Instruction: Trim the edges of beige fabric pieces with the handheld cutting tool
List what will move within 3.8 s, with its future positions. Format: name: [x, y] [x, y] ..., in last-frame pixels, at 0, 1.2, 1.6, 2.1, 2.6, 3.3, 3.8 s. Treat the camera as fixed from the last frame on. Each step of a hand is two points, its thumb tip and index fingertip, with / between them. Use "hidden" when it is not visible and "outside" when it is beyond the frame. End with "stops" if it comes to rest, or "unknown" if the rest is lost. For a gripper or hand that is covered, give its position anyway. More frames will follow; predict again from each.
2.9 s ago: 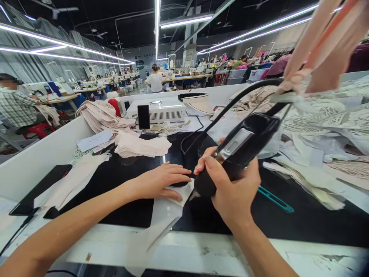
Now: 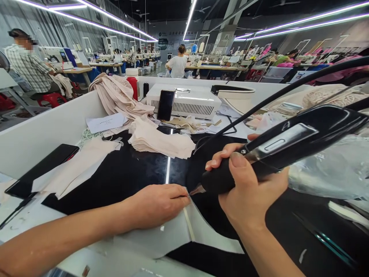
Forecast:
black handheld cutting tool: [274, 150] [299, 161] [303, 168] [282, 167] [301, 175] [350, 203] [344, 200]
beige fabric piece: [179, 231] [177, 223] [177, 225] [177, 226] [176, 225] [171, 205] [169, 201]
left hand: [181, 204]/[186, 205] [181, 206]/[186, 203] [190, 216]/[187, 213] [184, 212]/[187, 212] [179, 213]/[190, 215] [199, 229]/[192, 226] [189, 226]/[187, 228]
right hand: [224, 144]/[245, 142] [239, 155]/[262, 152] [245, 161]/[266, 157] [228, 161]/[255, 160] [242, 169]/[268, 162] [272, 187]/[305, 182] [272, 184]/[309, 181]

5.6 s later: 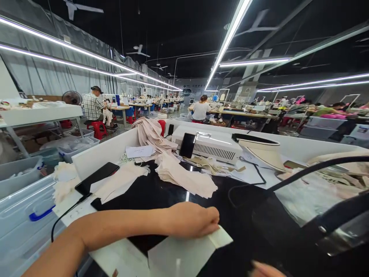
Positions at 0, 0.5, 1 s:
beige fabric piece: [184, 252] [194, 186] [189, 177]
left hand: [217, 232]/[211, 229] [186, 159]/[191, 158] [172, 161]/[177, 162]

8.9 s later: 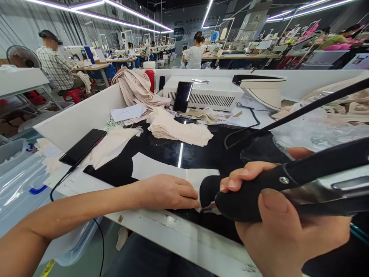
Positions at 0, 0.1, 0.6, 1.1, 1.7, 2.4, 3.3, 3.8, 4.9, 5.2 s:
black handheld cutting tool: [311, 187] [310, 187] [312, 186] [311, 184] [312, 184] [310, 181] [310, 174] [341, 185] outside outside
beige fabric piece: [173, 174] [173, 174] [173, 173] [172, 171] [172, 171] [172, 172] [172, 171] [173, 183] [161, 190] [161, 189]
left hand: [191, 203]/[196, 207] [191, 202]/[195, 206] [187, 198]/[194, 206] [202, 206]/[194, 203] [198, 201]/[194, 203] [199, 203]/[196, 204] [202, 202]/[198, 202] [192, 209]/[191, 212] [209, 214]/[209, 204] [206, 213]/[210, 204]
right hand: [252, 178]/[289, 150] [253, 177]/[290, 150] [247, 173]/[287, 150] [249, 173]/[288, 151] [245, 172]/[287, 151] [247, 171]/[287, 151] [245, 165]/[285, 150] [259, 172]/[303, 157] [299, 157]/[306, 167] [287, 156]/[303, 163]

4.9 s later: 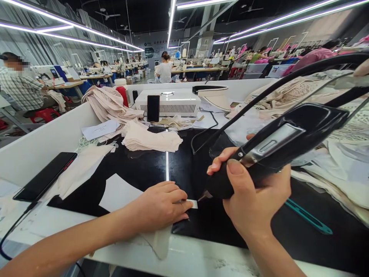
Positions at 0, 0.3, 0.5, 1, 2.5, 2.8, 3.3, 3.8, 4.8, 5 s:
black handheld cutting tool: [274, 148] [265, 148] [269, 148] [282, 153] [242, 150] [248, 149] [261, 155] [255, 156] [268, 177] [267, 178]
beige fabric piece: [143, 203] [143, 202] [144, 203] [145, 201] [150, 201] [149, 200] [149, 200] [147, 200] [151, 196] [151, 194]
left hand: [189, 217]/[188, 206] [187, 215]/[189, 205] [188, 216]/[189, 206] [190, 214]/[190, 205] [183, 207]/[181, 211] [182, 206]/[179, 212] [182, 208]/[180, 210] [181, 208]/[180, 211] [161, 207]/[173, 213] [159, 208]/[170, 214]
right hand: [222, 153]/[236, 158] [217, 153]/[233, 155] [218, 153]/[234, 155] [224, 154]/[243, 156] [201, 157]/[229, 141] [207, 154]/[236, 139] [216, 154]/[245, 140] [209, 160]/[236, 144] [215, 166]/[255, 159] [213, 167]/[252, 159]

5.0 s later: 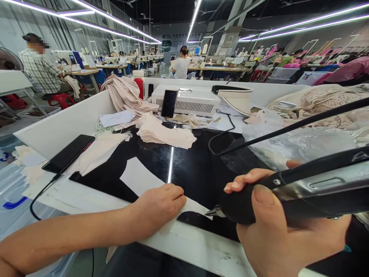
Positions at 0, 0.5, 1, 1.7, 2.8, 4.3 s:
black handheld cutting tool: [308, 189] [305, 190] [293, 166] [271, 159] [256, 158] [325, 179]
beige fabric piece: [159, 188] [160, 187] [159, 190] [161, 188] [163, 187] [172, 200]
left hand: [166, 201]/[177, 209] [196, 238]/[186, 207] [194, 247]/[188, 207] [193, 251]/[192, 212] [187, 245]/[188, 211] [178, 201]/[172, 199]
right hand: [243, 170]/[288, 168] [239, 171]/[285, 169] [230, 160]/[262, 154] [219, 156]/[239, 152] [207, 154]/[237, 150] [258, 164]/[293, 167]

